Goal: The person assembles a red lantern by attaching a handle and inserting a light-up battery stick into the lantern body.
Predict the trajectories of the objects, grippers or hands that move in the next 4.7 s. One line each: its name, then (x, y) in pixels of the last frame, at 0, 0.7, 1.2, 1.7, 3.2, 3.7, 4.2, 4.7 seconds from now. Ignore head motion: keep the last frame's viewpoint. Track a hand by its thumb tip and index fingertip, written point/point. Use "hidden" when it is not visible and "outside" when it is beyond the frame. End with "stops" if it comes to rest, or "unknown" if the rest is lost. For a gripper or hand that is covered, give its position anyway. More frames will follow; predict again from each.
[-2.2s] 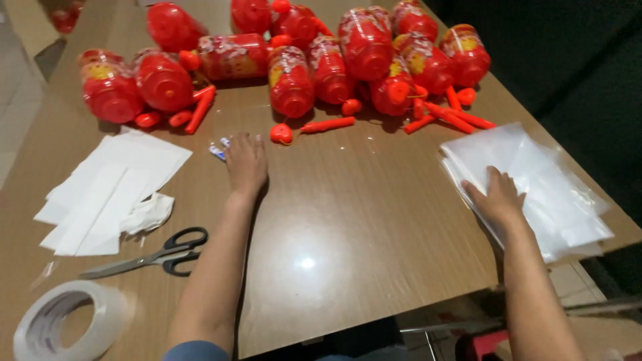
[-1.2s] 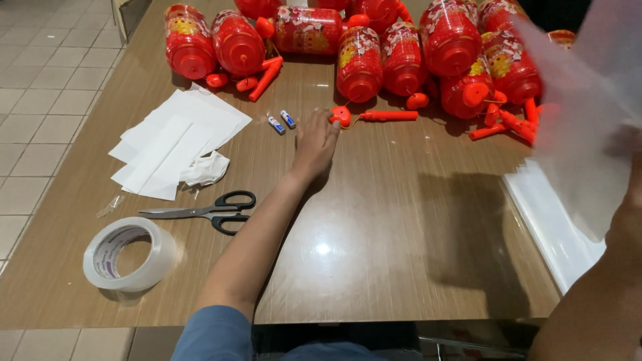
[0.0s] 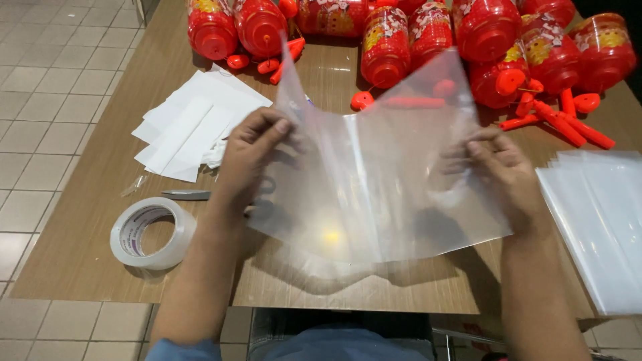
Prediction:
clear plastic bag: (371, 175) (393, 178) stops
red lantern with yellow tassel: (487, 26) (487, 26) (487, 26) (487, 26) (487, 26) (490, 16) (506, 30) (345, 170)
left hand: (288, 126)/(290, 129) (286, 141)/(274, 128) (363, 155)/(349, 135) (373, 149)/(357, 129) (345, 172)/(344, 171) (329, 164)/(337, 163) (324, 161)/(338, 162) (279, 154)/(326, 143)
right hand: (473, 150)/(470, 144) (489, 159)/(500, 155) (410, 150)/(412, 135) (441, 153)/(449, 137) (447, 106)/(453, 93) (507, 54)/(506, 59) outside/(597, 1) (392, 90)/(387, 93)

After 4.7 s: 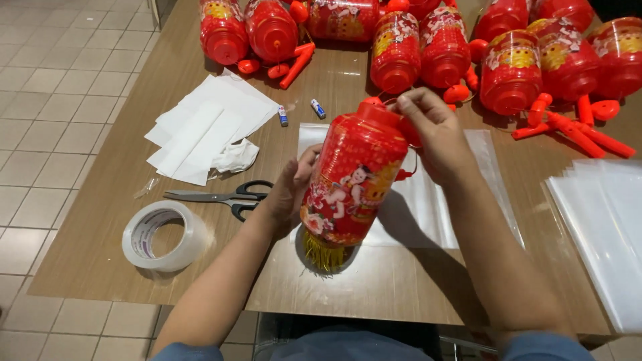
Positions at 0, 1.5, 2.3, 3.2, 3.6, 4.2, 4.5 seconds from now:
red lantern with yellow tassel: (353, 178) (306, 153) (326, 143) (340, 145) stops
red handle tube: hidden (419, 163) (432, 156) (428, 168) (441, 182) (442, 175) (440, 182)
red handle cap: hidden (407, 129) (403, 139) (393, 190) (404, 196) (396, 191) (393, 188)
left hand: (287, 163)/(334, 150) (273, 143)/(309, 142) (336, 124)/(309, 123) (405, 197)/(395, 184) (409, 203)/(403, 204) (402, 193)/(399, 206) (392, 180)/(392, 201)
right hand: (403, 98)/(397, 101) (401, 154)/(399, 139) (429, 162)/(436, 148) (444, 149)/(437, 154) (452, 147)/(460, 180) (413, 172)/(423, 179) (415, 191)/(425, 178)

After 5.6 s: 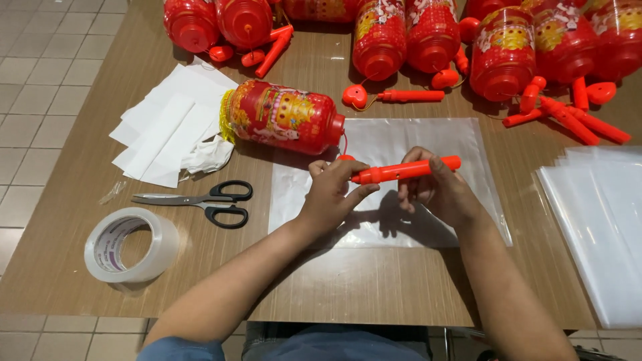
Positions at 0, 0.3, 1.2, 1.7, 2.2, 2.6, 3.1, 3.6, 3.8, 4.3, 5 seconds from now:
red lantern with yellow tassel: (284, 118) (284, 118) (284, 118) (294, 121) (375, 131) (373, 110) stops
red handle tube: (413, 169) (416, 170) (417, 146) (401, 160) (443, 134) (437, 137) (400, 163) (372, 185) (366, 187) (360, 187) (366, 181)
red handle cap: (362, 178) (361, 177) (491, 153) stops
blue and white battery: (264, 106) (264, 106) (264, 106) (264, 106) (264, 106) (264, 106) (281, 89) (361, 149) (350, 174) (353, 173) hidden
left hand: (378, 188)/(369, 169) (369, 177)/(361, 187) (381, 204)/(383, 183) (244, 99)/(231, 89) (332, 149)/(322, 125) (282, 104)/(280, 102) (283, 98)/(275, 95) (369, 177)/(366, 139) (363, 195)/(357, 163) (362, 187)/(362, 151) (321, 84)/(315, 85)
right hand: (436, 155)/(402, 171) (411, 178)/(411, 164) (429, 148)/(426, 145) (396, 179)/(403, 155) (431, 150)/(450, 134) (425, 152)/(444, 135) (388, 171)/(404, 159) (358, 207)/(362, 188) (360, 204)/(357, 180) (357, 205)/(352, 182) (361, 202)/(360, 182)

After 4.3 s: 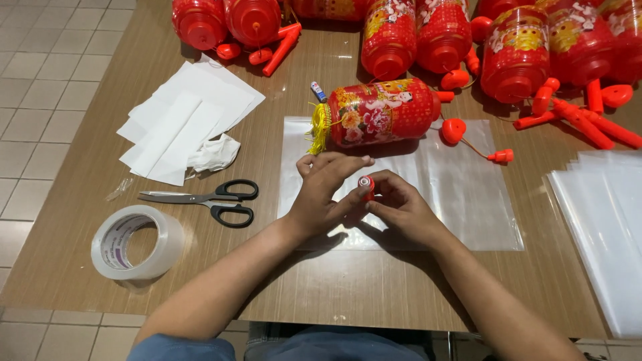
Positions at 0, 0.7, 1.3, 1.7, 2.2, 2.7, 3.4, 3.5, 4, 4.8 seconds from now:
red lantern with yellow tassel: (382, 112) (382, 112) (382, 112) (382, 112) (382, 112) (382, 112) (382, 112) (382, 112) (378, 141) (393, 163)
red handle tube: (367, 191) (373, 184) (368, 187) (361, 189) (360, 191) (362, 187) (344, 177) (343, 176) (333, 172) (344, 177)
red handle cap: (501, 156) (501, 156) (501, 156) (501, 156) (501, 156) (501, 156) (479, 171) (467, 170) (607, 147) (405, 186)
blue and white battery: (318, 91) (306, 87) (302, 85) (340, 179) (344, 184) (363, 184) (351, 172) (347, 171) (334, 165) (346, 174)
left hand: (370, 191)/(370, 154) (329, 84)/(322, 85) (309, 92)/(308, 73) (353, 177)/(350, 153) (358, 184)/(355, 163) (372, 195)/(373, 172) (356, 183)/(355, 171) (355, 181)/(356, 171) (346, 175)/(345, 161) (354, 186)/(355, 165)
right hand: (363, 209)/(358, 185) (368, 205)/(367, 186) (365, 209)/(363, 188) (354, 212)/(351, 187) (355, 210)/(350, 185) (357, 207)/(358, 187) (470, 172)/(468, 170) (459, 174)/(461, 160) (597, 150)/(611, 129) (414, 202)/(411, 172)

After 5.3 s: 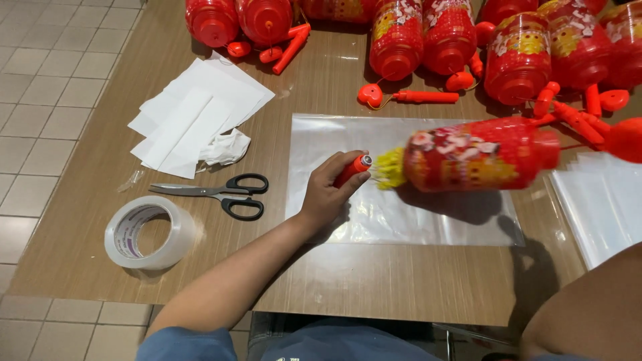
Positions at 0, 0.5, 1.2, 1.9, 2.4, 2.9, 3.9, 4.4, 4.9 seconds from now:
red lantern with yellow tassel: (465, 155) (526, 154) (431, 174) (559, 183) (524, 158) stops
red handle tube: (353, 169) (349, 168) (308, 140) (326, 150) (348, 165) (355, 172) stops
red handle cap: hidden hidden (342, 163) (437, 131) (377, 162) (379, 171) (382, 176) stops
blue and white battery: (366, 160) (361, 158) (311, 124) (333, 137) (363, 161) hidden hidden hidden hidden
left hand: (366, 175)/(366, 157) (364, 173)/(363, 154) (317, 138)/(313, 124) (338, 150)/(333, 134) (361, 174)/(361, 154) (362, 182)/(359, 165) (364, 185)/(361, 167) stops

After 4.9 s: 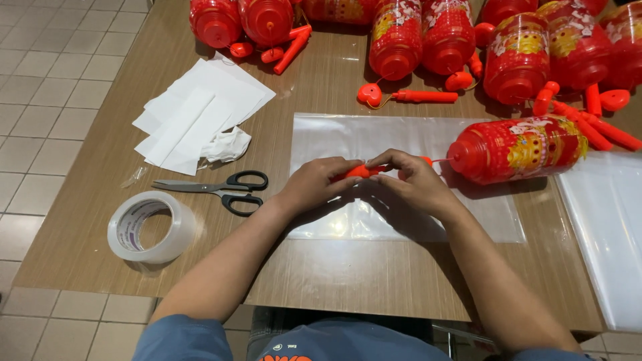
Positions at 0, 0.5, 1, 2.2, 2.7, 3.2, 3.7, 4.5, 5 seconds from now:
right hand: (372, 181)/(368, 166) (372, 172)/(366, 173) (371, 180)/(362, 166) (372, 178)/(371, 184) (372, 177)/(371, 185) (371, 175)/(368, 176) (370, 187)/(367, 173) (372, 177)/(366, 175) (370, 185)/(366, 178)

